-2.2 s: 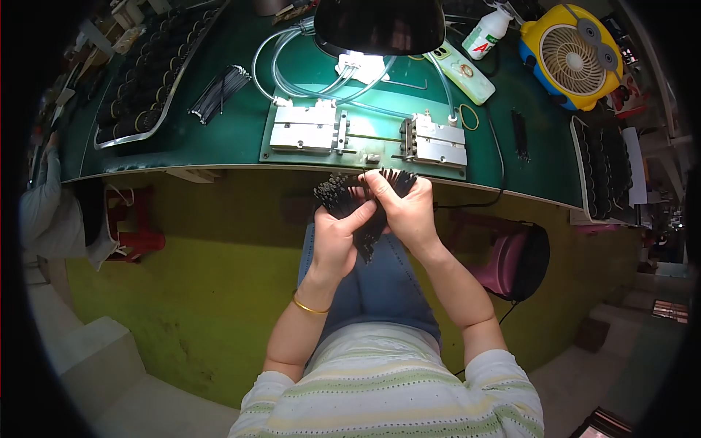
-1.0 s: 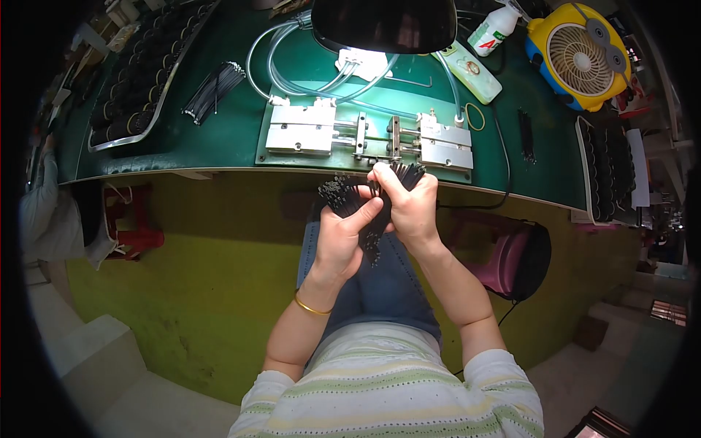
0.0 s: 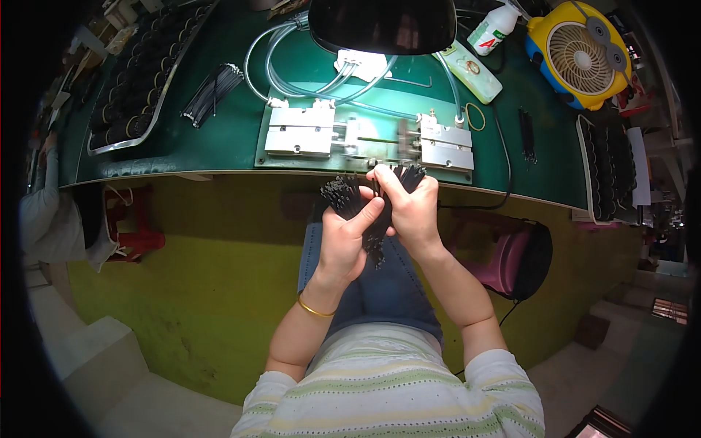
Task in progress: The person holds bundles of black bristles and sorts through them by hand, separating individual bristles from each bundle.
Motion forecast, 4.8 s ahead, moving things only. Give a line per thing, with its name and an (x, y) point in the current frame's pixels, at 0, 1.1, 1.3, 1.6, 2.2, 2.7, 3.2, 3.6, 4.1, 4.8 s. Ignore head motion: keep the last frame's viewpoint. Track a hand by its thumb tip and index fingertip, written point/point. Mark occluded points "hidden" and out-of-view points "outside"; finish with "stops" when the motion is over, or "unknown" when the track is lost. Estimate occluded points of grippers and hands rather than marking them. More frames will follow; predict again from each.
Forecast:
bundle of black bristles: (347, 203) (346, 204) (346, 203) (346, 201) (346, 204) (367, 285) (402, 327) (398, 325) (394, 334) (398, 336)
bundle of black bristles: (405, 186) (404, 187) (404, 185) (406, 184) (408, 184) (443, 309) (463, 347) (463, 341) (463, 347) (468, 349)
left hand: (376, 199)/(376, 197) (378, 197)/(375, 197) (382, 198)/(378, 197) (382, 195)/(381, 194) (381, 195)/(380, 194) (387, 276)/(395, 276) (439, 328)/(439, 324) (437, 327)/(438, 322) (433, 333)/(432, 328) (435, 332)/(442, 323)
right hand: (380, 168)/(371, 179) (379, 170)/(370, 178) (380, 169)/(371, 179) (380, 168)/(371, 177) (379, 168)/(371, 177) (425, 293)/(415, 302) (444, 354)/(441, 352) (446, 337)/(445, 340) (449, 342)/(445, 348) (449, 347)/(447, 354)

